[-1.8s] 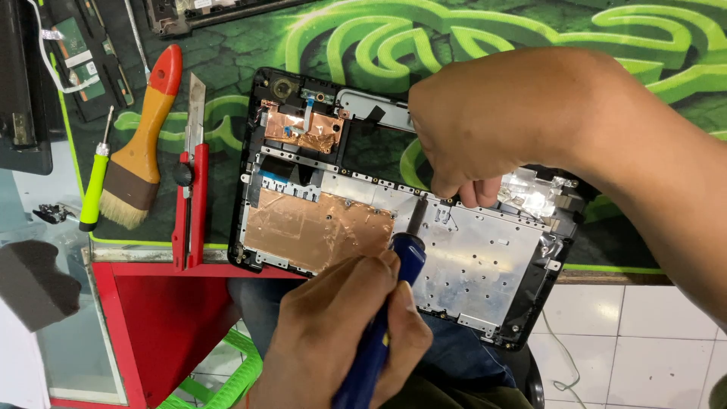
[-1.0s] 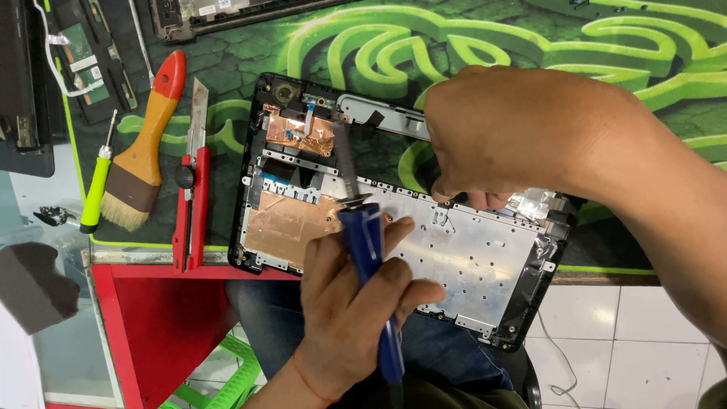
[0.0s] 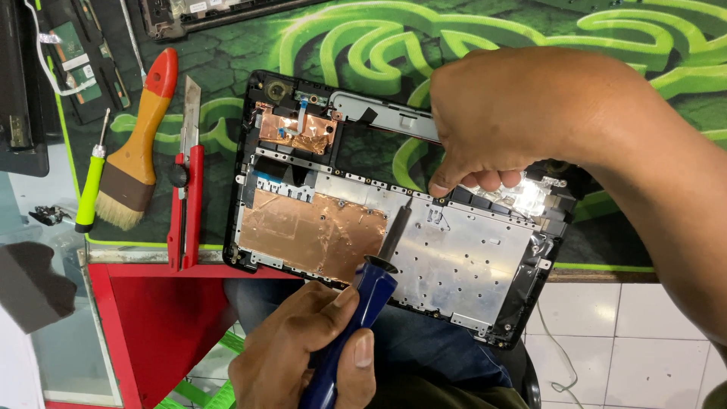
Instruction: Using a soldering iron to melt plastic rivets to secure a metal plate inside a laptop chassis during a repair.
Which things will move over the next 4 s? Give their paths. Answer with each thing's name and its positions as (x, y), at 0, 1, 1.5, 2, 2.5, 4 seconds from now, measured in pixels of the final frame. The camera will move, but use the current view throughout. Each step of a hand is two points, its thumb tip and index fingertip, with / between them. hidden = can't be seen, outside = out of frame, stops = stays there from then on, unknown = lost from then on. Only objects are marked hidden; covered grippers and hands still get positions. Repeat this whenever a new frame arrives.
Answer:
blue-handled soldering iron: (368, 295) (391, 282) (396, 276) (320, 298) (381, 230) (338, 259)
black laptop chassis with metal plate and copper foil: (400, 208) (400, 208) (402, 209) (401, 208) (397, 207) (365, 206)
left hand: (363, 325)/(358, 306) (389, 306)/(382, 299) (393, 295)/(375, 303) (302, 347)/(291, 295) (457, 289)/(412, 275) (380, 276)/(360, 282)
right hand: (435, 198)/(494, 193) (436, 198)/(493, 196) (437, 200)/(495, 198) (439, 195)/(491, 195) (440, 194)/(490, 188) (455, 218)/(456, 191)

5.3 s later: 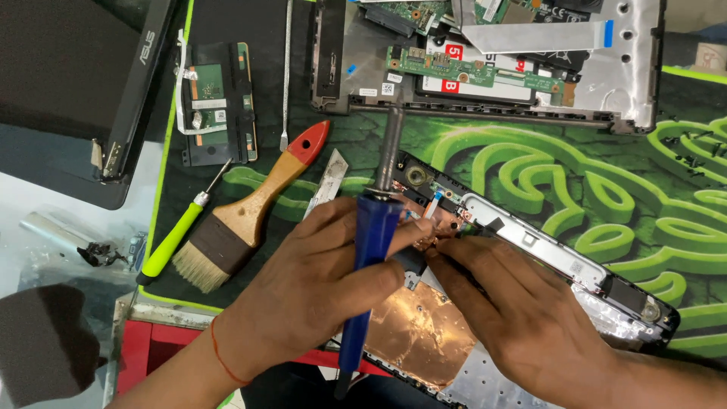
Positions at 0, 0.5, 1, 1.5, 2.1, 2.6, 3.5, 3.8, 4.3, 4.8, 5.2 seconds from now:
blue-handled soldering iron: (374, 231) (359, 229) (372, 242) (368, 252) (362, 247) (348, 246) (358, 257) (360, 253) (386, 266) (395, 267) (399, 273)
black laptop chassis with metal plate and copper foil: (488, 304) (486, 309) (485, 310) (483, 313) (482, 315) (487, 322) (494, 315) (495, 317) (491, 315) stops
left hand: (402, 272)/(392, 280) (393, 280)/(400, 272) (400, 269)/(394, 280) (399, 266)/(386, 286) (382, 276)/(378, 287) (370, 288)/(369, 286) (375, 284)/(383, 290) (379, 291)/(376, 299) (405, 306)/(413, 306) (412, 297)/(413, 306) (419, 304)/(411, 312)
right hand: (457, 285)/(432, 252) (450, 297)/(434, 268) (456, 289)/(430, 258) (459, 289)/(423, 254) (433, 290)/(403, 248) (422, 289)/(401, 246) (436, 293)/(406, 244) (433, 326)/(420, 270) (445, 335)/(441, 274) (425, 327)/(425, 270) (433, 334)/(427, 276)

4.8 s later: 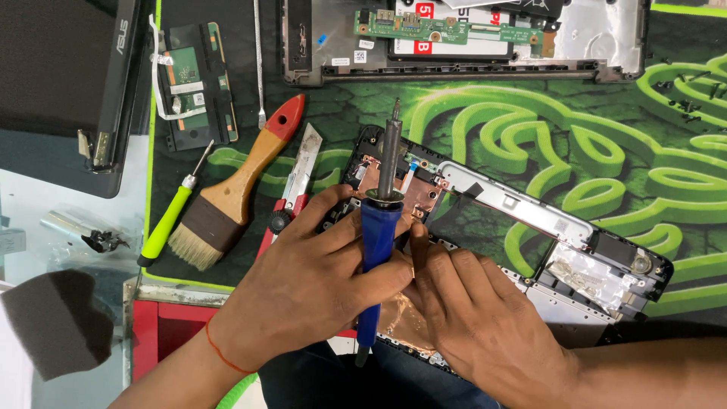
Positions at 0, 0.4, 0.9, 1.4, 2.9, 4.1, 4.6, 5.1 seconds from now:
blue-handled soldering iron: (377, 231) (381, 236) (373, 226) (407, 225) (339, 216) (346, 220) stops
left hand: (395, 258)/(396, 267) (402, 265)/(395, 272) (395, 251)/(402, 259) (421, 236)/(422, 258) (398, 228)/(387, 232) (404, 231)/(379, 243) stops
right hand: (412, 288)/(409, 233) (421, 294)/(413, 239) (409, 286)/(416, 227) (454, 205)/(455, 201) (410, 222)/(416, 201) (415, 207)/(415, 203) (420, 210)/(422, 210) (416, 215)/(424, 216)

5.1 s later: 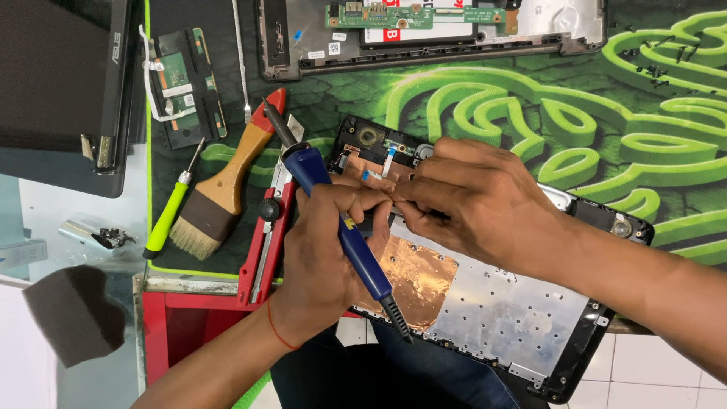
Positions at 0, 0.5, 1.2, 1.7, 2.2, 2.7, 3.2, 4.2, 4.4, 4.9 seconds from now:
blue-handled soldering iron: (326, 204) (329, 203) (328, 201) (338, 206) (374, 239) (364, 246) (353, 238) (344, 233) (334, 236) (373, 307)
left hand: (388, 211)/(360, 220) (393, 218)/(379, 211) (390, 212)/(369, 215) (398, 227)/(385, 243) (407, 262)/(402, 256) (388, 272)/(394, 258) (383, 261)/(381, 257) (378, 262)/(377, 258) (393, 270)/(373, 268) (434, 348)/(405, 338)
right hand: (395, 196)/(404, 197) (393, 195)/(405, 203) (396, 203)/(402, 193) (403, 185)/(414, 187) (406, 204)/(439, 211) (410, 194)/(431, 208) (409, 201)/(430, 208) (415, 209)/(399, 217) (420, 207)/(403, 223) (450, 236)/(413, 201)

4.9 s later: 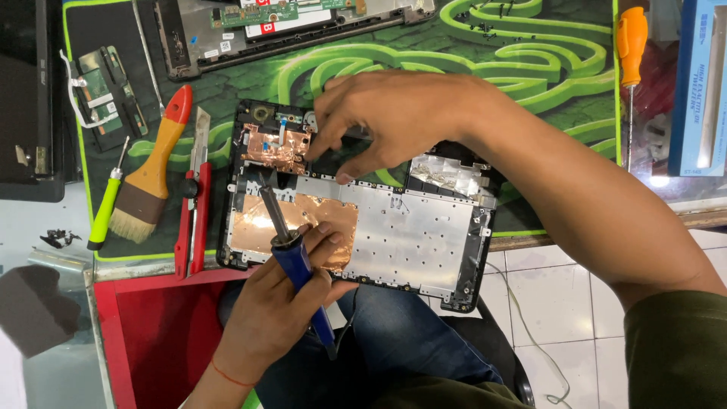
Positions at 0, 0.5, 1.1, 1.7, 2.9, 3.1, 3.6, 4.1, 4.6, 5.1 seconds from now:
blue-handled soldering iron: (293, 261) (297, 304) (362, 260) (374, 254) (312, 263) (378, 249) (377, 253) (382, 219) (386, 223) (386, 265)
left hand: (356, 292)/(322, 282) (309, 397)/(251, 291) (358, 273)/(353, 256) (380, 275)/(370, 255) (376, 297)/(363, 257) (432, 282)/(399, 273) (430, 272)/(401, 270) (435, 239)/(405, 236) (440, 256)/(406, 240) (384, 281)/(376, 259)
right hand: (342, 187)/(310, 164) (419, 195)/(324, 89) (414, 194)/(329, 100) (419, 193)/(326, 106) (419, 193)/(325, 106) (420, 197)/(326, 106) (420, 197)/(326, 109) (399, 206)/(327, 109) (428, 200)/(337, 112) (433, 198)/(337, 114)

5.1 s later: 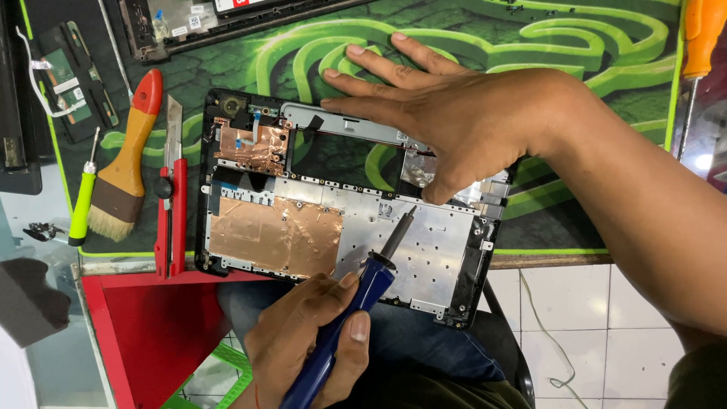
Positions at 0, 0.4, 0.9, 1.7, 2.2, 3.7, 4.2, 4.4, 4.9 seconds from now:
blue-handled soldering iron: (366, 293) (373, 280) (386, 275) (375, 229) (389, 233) (396, 281) (407, 279) (393, 278) (374, 243)
left hand: (360, 314)/(356, 283) (371, 299)/(368, 273) (395, 290)/(383, 285) (443, 266)/(404, 265) (449, 255)/(409, 265) (394, 300)/(379, 299) (415, 298)/(410, 278) (392, 304)/(376, 286) (437, 285)/(425, 248)
right hand: (432, 204)/(324, 106) (431, 205)/(323, 105) (430, 211)/(320, 103) (402, 227)/(320, 106) (423, 211)/(327, 107) (456, 211)/(333, 106) (460, 212)/(331, 105) (460, 210)/(335, 105) (457, 207)/(335, 105)

